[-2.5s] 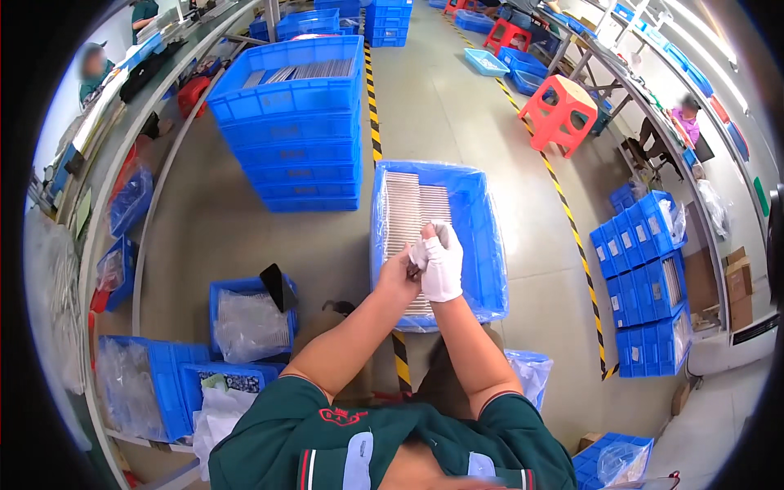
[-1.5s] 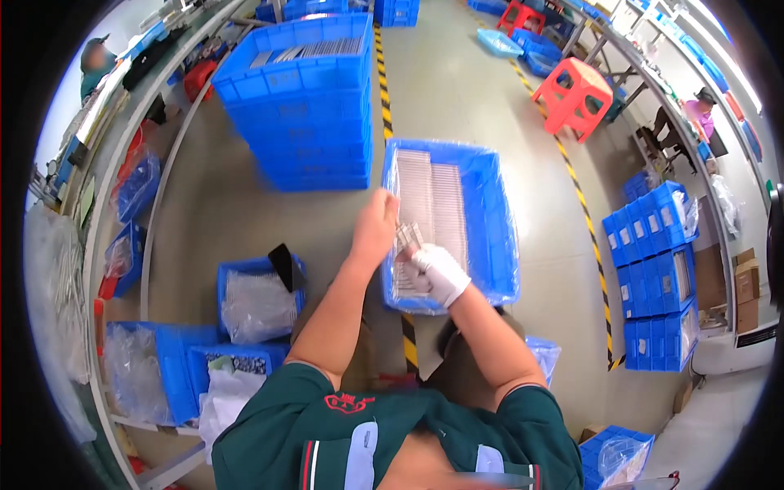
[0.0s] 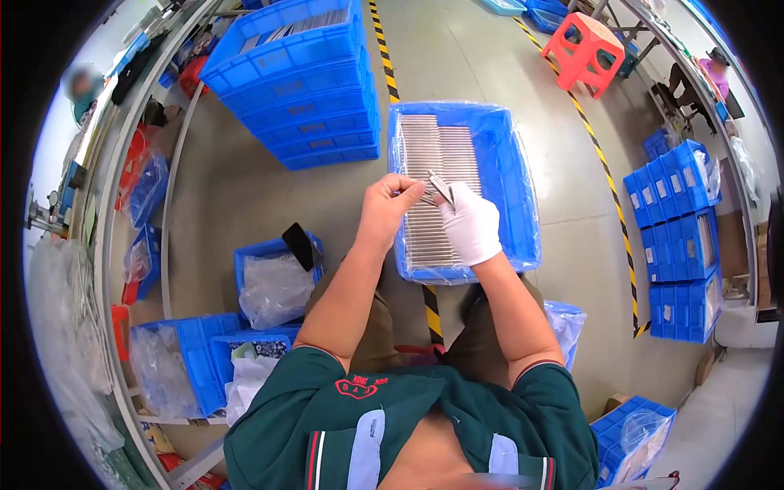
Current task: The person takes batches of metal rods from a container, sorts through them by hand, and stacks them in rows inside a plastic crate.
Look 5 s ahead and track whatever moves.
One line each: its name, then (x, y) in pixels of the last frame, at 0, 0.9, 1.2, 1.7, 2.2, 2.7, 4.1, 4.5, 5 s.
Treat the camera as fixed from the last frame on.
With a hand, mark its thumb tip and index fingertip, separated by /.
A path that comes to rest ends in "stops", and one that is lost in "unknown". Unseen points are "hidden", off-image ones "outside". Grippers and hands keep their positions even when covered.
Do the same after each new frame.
bundle of metal rods: (441, 190) (440, 200) (441, 206) (436, 209) (433, 209) (432, 211) (427, 231) (440, 210) (494, 227)
left hand: (422, 185)/(423, 186) (415, 186)/(417, 189) (418, 195)/(418, 195) (418, 192)/(420, 192) (418, 197)/(418, 197) (420, 200)/(421, 202) (413, 204)/(415, 204) (433, 187)/(434, 187) (417, 171)/(420, 174)
right hand: (441, 197)/(449, 198) (439, 200)/(441, 210) (437, 207)/(442, 215) (433, 204)/(437, 222) (428, 209)/(434, 226) (428, 210)/(428, 225) (419, 234)/(425, 246) (437, 212)/(443, 226) (494, 236)/(497, 238)

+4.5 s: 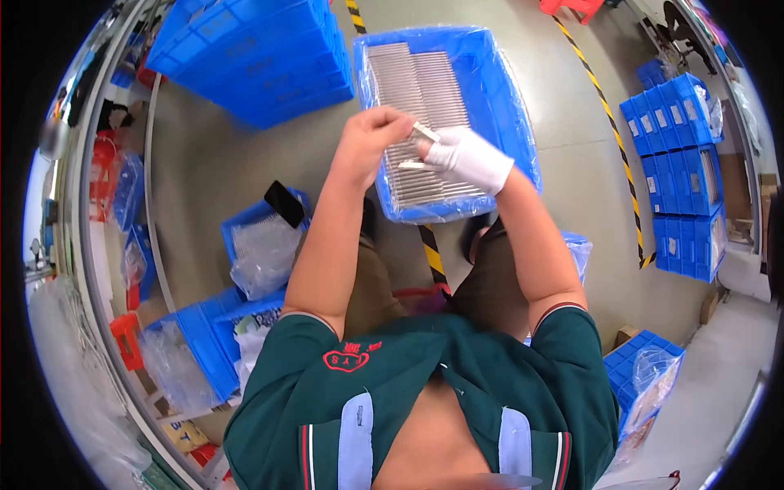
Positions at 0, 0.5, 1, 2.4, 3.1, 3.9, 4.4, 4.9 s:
bundle of metal rods: (423, 145) (486, 158) (463, 194) hidden hidden hidden hidden hidden
left hand: (412, 121)/(413, 121) (391, 106)/(395, 108) (396, 106)/(401, 109) (390, 108)/(396, 114) (391, 108)/(397, 113) (394, 120)/(395, 124) (422, 162)/(415, 161) (414, 163)/(406, 160)
right hand: (419, 148)/(428, 162) (487, 168)/(490, 170) (471, 199)/(471, 193) (488, 167)/(489, 167) (501, 194)/(494, 195) (555, 175)/(552, 168) (541, 327)/(536, 327) (508, 320)/(511, 322)

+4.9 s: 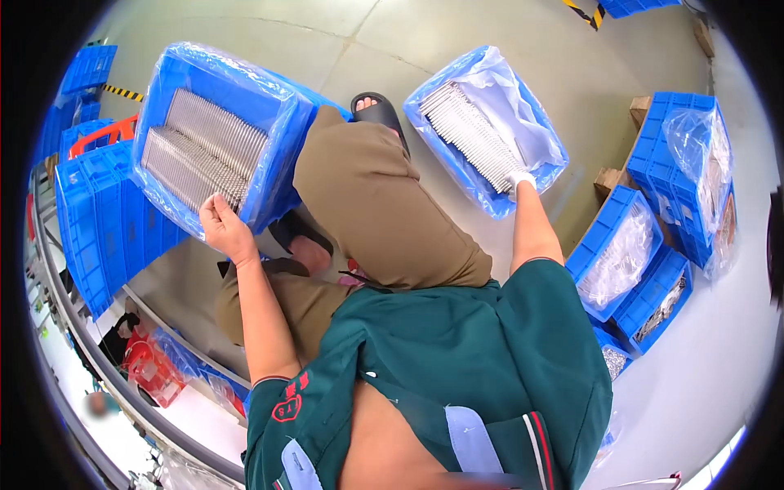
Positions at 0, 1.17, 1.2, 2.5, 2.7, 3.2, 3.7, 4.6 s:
bundle of metal rods: hidden (480, 186) (482, 180) (179, 172) (169, 184) (179, 163) (183, 158) (183, 168)
left hand: (218, 194)/(218, 194) (253, 165)/(255, 166) (236, 181)/(237, 182) (172, 191)/(177, 180) (150, 202)/(157, 194) (154, 196)/(162, 191) (167, 187)/(172, 183) (170, 186)/(175, 181)
right hand: (507, 177)/(513, 176) (559, 171)/(561, 169) (530, 166)/(528, 165) (178, 191)/(183, 187) (166, 194)/(180, 193) (180, 173)/(184, 169) (185, 162)/(187, 154) (185, 172)/(185, 165)

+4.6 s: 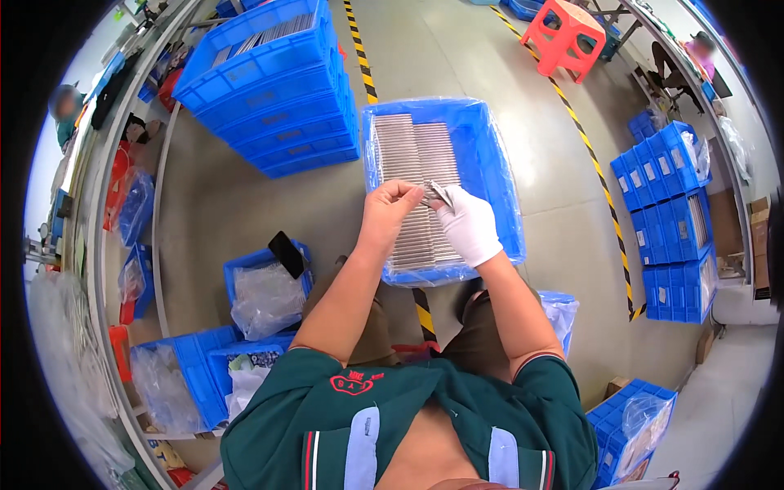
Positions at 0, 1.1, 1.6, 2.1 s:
bundle of metal rods: (439, 196) (435, 212) (425, 213) (426, 212)
right hand: (438, 200)/(442, 197) (430, 208)/(434, 223) (422, 210)/(431, 224) (422, 209)/(424, 224)

